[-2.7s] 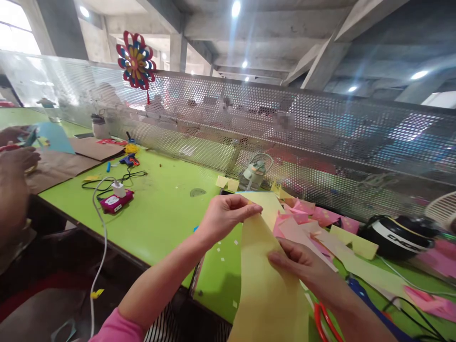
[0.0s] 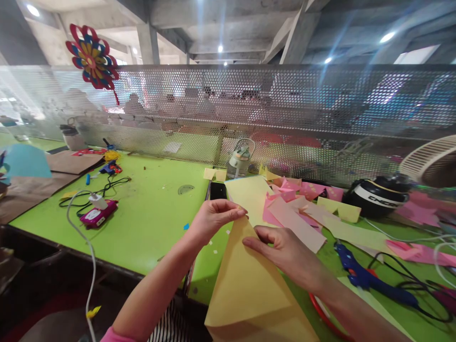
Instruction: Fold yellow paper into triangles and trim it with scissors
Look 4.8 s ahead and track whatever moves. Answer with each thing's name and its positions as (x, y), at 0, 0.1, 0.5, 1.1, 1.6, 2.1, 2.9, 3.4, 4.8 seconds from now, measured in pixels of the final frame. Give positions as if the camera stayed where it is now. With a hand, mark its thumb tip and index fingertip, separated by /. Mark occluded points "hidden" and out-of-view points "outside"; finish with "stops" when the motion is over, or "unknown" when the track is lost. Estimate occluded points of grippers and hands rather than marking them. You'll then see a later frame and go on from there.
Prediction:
large yellow paper sheet: (251, 296) (251, 296) (253, 297) (253, 294) (254, 289) (250, 289) (259, 302) (254, 304) (234, 298)
left hand: (248, 209)/(244, 212) (248, 209)/(243, 213) (246, 209)/(244, 212) (251, 219)/(247, 223) (243, 209)/(235, 218) (247, 228)/(240, 233) (242, 212)/(239, 216) (246, 222)/(242, 228) (234, 220)/(229, 226)

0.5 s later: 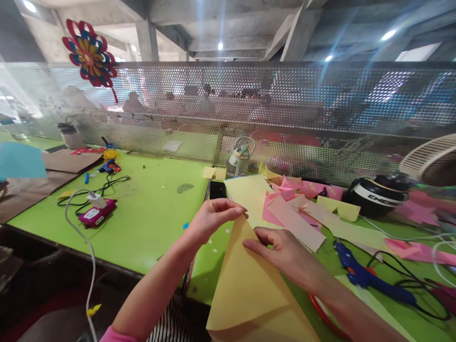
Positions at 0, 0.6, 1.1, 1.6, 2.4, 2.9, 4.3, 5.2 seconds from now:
large yellow paper sheet: (252, 296) (252, 293) (253, 288) (250, 288) (258, 301) (253, 303) (233, 297) (234, 297)
small pink dotted folded paper: hidden hidden hidden hidden hidden hidden (276, 219) (250, 192)
left hand: (246, 208)/(243, 211) (251, 218)/(246, 223) (242, 208)/(234, 217) (246, 227)/(239, 232) (241, 211)/(239, 215) (246, 221)/(242, 227) (233, 219)/(228, 225) (238, 227)/(234, 233)

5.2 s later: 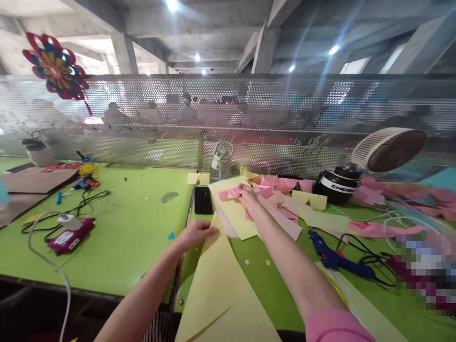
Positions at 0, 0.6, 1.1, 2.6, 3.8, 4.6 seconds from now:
large yellow paper sheet: (221, 299) (223, 304) (215, 287) (216, 280) (216, 284) (230, 309)
small pink dotted folded paper: (232, 193) (230, 206) (234, 188) (224, 206) (230, 206) (229, 207)
left hand: (221, 229)/(218, 235) (221, 233)/(217, 240) (210, 214)/(208, 204) (216, 204)/(212, 207) (208, 208)/(206, 206) (213, 246)/(209, 250)
right hand: (234, 180)/(233, 180) (237, 210)/(238, 206) (233, 201)/(231, 201) (231, 202)/(229, 202) (236, 205)/(238, 204) (231, 238)/(231, 227)

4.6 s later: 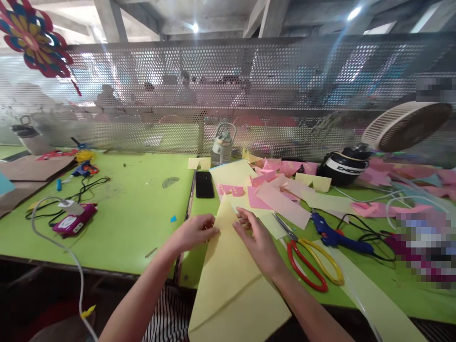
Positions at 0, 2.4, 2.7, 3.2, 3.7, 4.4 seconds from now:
large yellow paper sheet: (234, 283) (273, 294) (252, 261) (223, 247) (202, 247) (205, 248)
left hand: (217, 227)/(213, 231) (227, 260)/(221, 270) (212, 223)/(210, 234) (202, 184)/(201, 187) (232, 296)/(238, 268) (215, 293)/(227, 282)

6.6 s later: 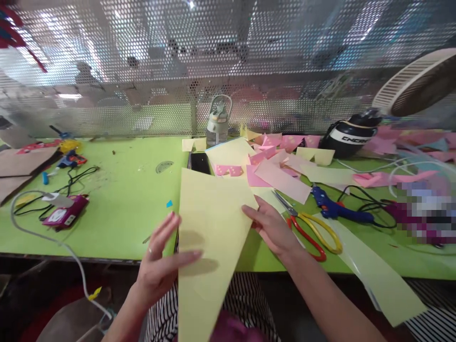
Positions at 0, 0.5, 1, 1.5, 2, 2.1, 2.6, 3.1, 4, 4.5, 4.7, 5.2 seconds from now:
large yellow paper sheet: (210, 233) (233, 206) (220, 244) (219, 217) (218, 217) stops
left hand: (181, 251)/(196, 245) (179, 202)/(182, 194) (184, 255)/(200, 249) (190, 224)/(188, 231) (191, 223)/(188, 227) (191, 223)/(188, 227) (190, 221)/(187, 226) (186, 223)/(185, 227) (209, 246)/(224, 231) (229, 268)/(228, 238) stops
right hand: (242, 204)/(239, 192) (304, 187)/(292, 179) (257, 250)/(246, 246) (253, 229)/(262, 241) (252, 226)/(259, 234) (253, 227)/(258, 231) (251, 227)/(257, 228) (250, 226)/(257, 227) (249, 226)/(254, 224) (258, 230)/(257, 219) (250, 244)/(245, 237) (252, 245)/(247, 234)

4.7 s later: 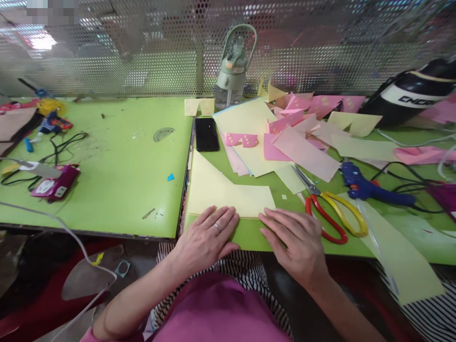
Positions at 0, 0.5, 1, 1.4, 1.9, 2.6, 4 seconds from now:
left hand: (239, 247)/(239, 215) (239, 247)/(239, 217) (240, 249)/(240, 217) (259, 262)/(253, 217) (260, 265)/(252, 216) (267, 269)/(258, 217) (233, 212)/(230, 185)
right hand: (264, 225)/(259, 217) (266, 226)/(262, 214) (285, 226)/(272, 217) (276, 228)/(271, 216) (271, 232)/(266, 215) (267, 234)/(265, 211) (260, 206)/(264, 210)

